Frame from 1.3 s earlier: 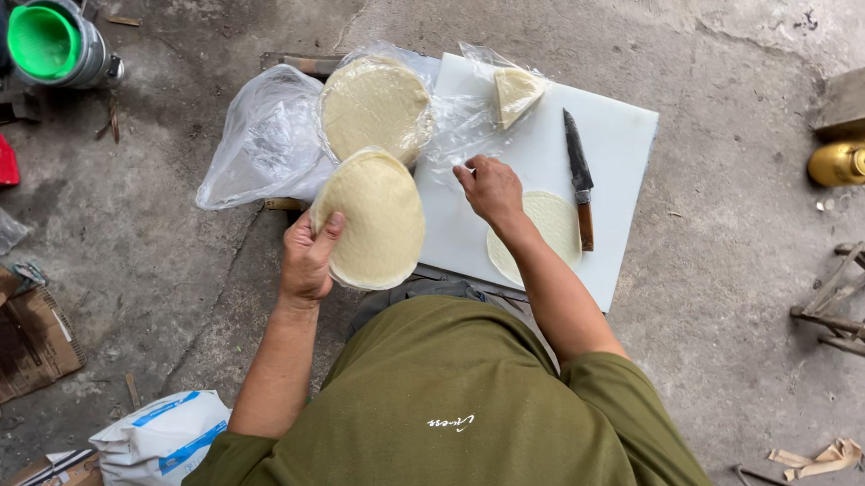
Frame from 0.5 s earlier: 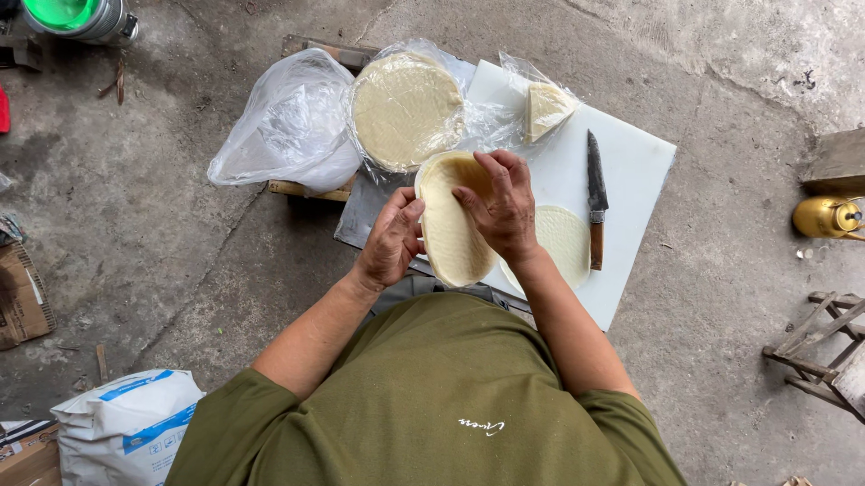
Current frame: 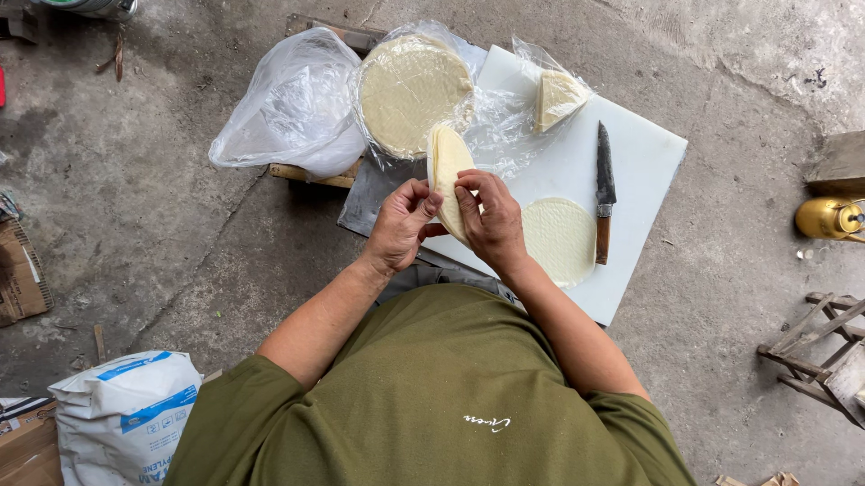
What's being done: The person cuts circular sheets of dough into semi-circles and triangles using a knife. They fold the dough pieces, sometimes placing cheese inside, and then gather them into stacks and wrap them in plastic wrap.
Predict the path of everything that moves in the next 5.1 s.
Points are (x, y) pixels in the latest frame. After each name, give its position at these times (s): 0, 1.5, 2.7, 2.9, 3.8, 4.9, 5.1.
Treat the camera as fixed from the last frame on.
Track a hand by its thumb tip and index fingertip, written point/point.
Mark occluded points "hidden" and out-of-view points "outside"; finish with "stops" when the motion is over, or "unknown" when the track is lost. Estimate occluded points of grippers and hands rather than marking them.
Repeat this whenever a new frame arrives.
stack of round dough sheets: (450, 180) (458, 186) (498, 206) (493, 198) (417, 219) (365, 122) (345, 129)
thin round dough sheet: hidden hidden (521, 212) (529, 182) (552, 199) (592, 204) (564, 197)
left hand: (433, 194)/(438, 196) (467, 215)/(471, 196) (468, 200)/(486, 180) (450, 194)/(468, 176) (358, 192)/(387, 172) (319, 100)/(337, 79) (301, 105)/(317, 83)
right hand: (457, 190)/(460, 185) (470, 199)/(481, 188) (546, 169)/(535, 160) (552, 159)/(541, 149) (600, 144)/(590, 135) (565, 232)/(565, 225) (543, 239)/(541, 230)

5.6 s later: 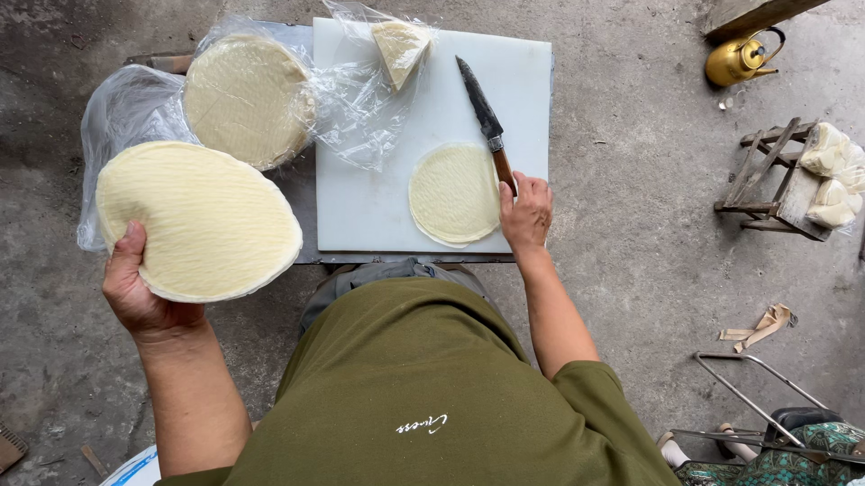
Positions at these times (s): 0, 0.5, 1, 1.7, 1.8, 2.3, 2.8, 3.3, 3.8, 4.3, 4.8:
stack of round dough sheets: (199, 221) (204, 239) (231, 239) (315, 248) (314, 257) (284, 258) (278, 250) (290, 225) (292, 237) (319, 218) (296, 231)
knife with wooden handle: (491, 128) (482, 100) (488, 119) stops
thin round dough sheet: hidden hidden hidden hidden hidden hidden hidden hidden (320, 230) (356, 197) (426, 218)
left hand: (128, 226)/(144, 193) (140, 246)/(150, 209) (171, 246)/(180, 214) (305, 242)/(322, 224) (315, 248)/(329, 228) (304, 292)/(286, 222) (279, 268)/(271, 211) (313, 257)/(282, 207) (274, 245)/(274, 213) (320, 238)/(325, 216) (256, 228)/(262, 202)
right hand: (498, 185)/(512, 174) (507, 137)/(517, 121) (504, 178)/(513, 180) (343, 265)/(334, 240) (327, 275)/(316, 250) (311, 262)/(306, 243) (302, 279)/(288, 241) (321, 240)/(322, 232) (331, 233)/(334, 226) (360, 187)/(352, 189) (464, 179)/(451, 172)

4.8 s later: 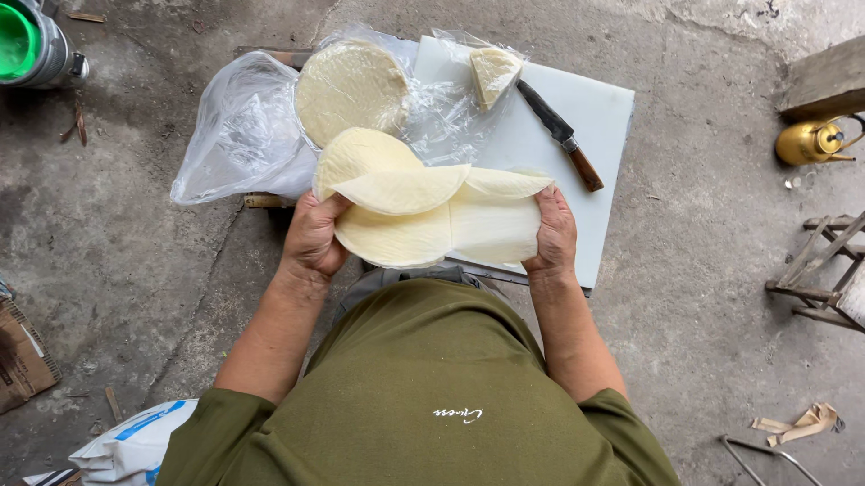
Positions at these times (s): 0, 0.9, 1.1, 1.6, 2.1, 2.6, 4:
stack of round dough sheets: (383, 200) (355, 199) (341, 206) (350, 203) (364, 201) (365, 204) (430, 218)
thin round dough sheet: (497, 215) (543, 195) (537, 202) (534, 208) (535, 209) (535, 210) (521, 215)
left hand: (351, 189)/(359, 168) (330, 185)/(333, 165) (318, 191)/(321, 175) (328, 191)/(330, 174) (342, 188)/(343, 170) (345, 189)/(345, 172) (417, 205)/(426, 208)
right hand: (542, 184)/(530, 176) (518, 207)/(524, 205) (499, 225)/(503, 220) (493, 239)/(498, 229) (502, 255)/(508, 245) (504, 255)/(507, 247) (438, 225)/(440, 184)

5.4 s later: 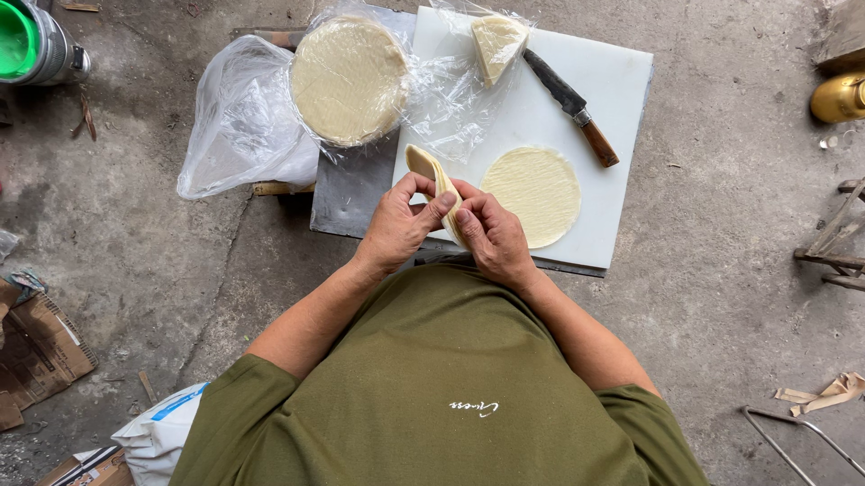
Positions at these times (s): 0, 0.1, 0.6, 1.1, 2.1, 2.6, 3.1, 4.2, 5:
stack of round dough sheets: (438, 192) (438, 192) (449, 198) (453, 202) (452, 172) (446, 128) (417, 125) stops
thin round dough sheet: hidden hidden hidden hidden hidden hidden (374, 120) (507, 221) (539, 239)
thin round dough sheet: hidden hidden hidden hidden hidden hidden (371, 135) (480, 219) (509, 237)
left hand: (446, 196)/(443, 198) (449, 199)/(443, 196) (449, 189)/(444, 187) (451, 209)/(441, 181) (459, 199)/(446, 166) (430, 182)/(439, 158) (365, 149)/(370, 147) (484, 175)/(486, 177) (529, 203)/(522, 199)
right hand: (461, 214)/(459, 215) (464, 213)/(458, 215) (469, 225)/(469, 227) (486, 201)/(479, 201) (464, 204)/(464, 194) (425, 186)/(432, 172) (380, 142)/(387, 132) (516, 181)/(514, 174) (566, 214)/(563, 201)

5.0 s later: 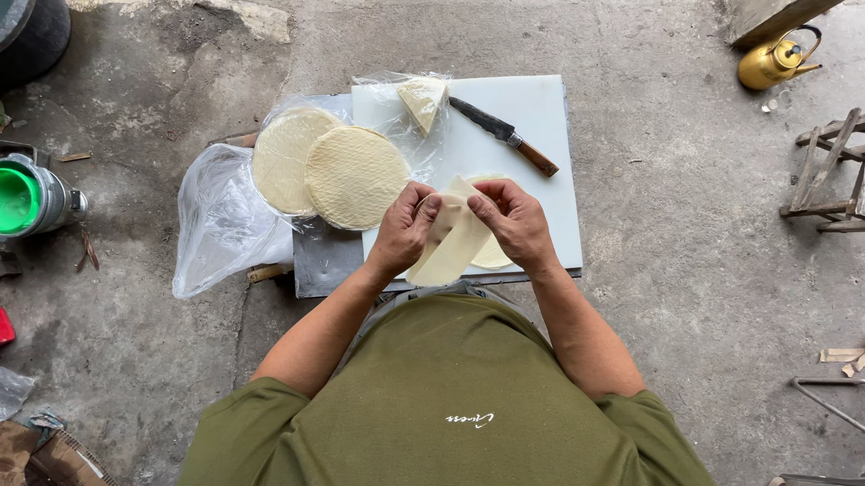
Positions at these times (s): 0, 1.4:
thin round dough sheet: (462, 232) (595, 177)
thin round dough sheet: (435, 238) (319, 217)
left hand: (439, 202)/(438, 201) (295, 183)/(303, 188)
right hand: (477, 202)/(475, 193) (570, 174)/(568, 185)

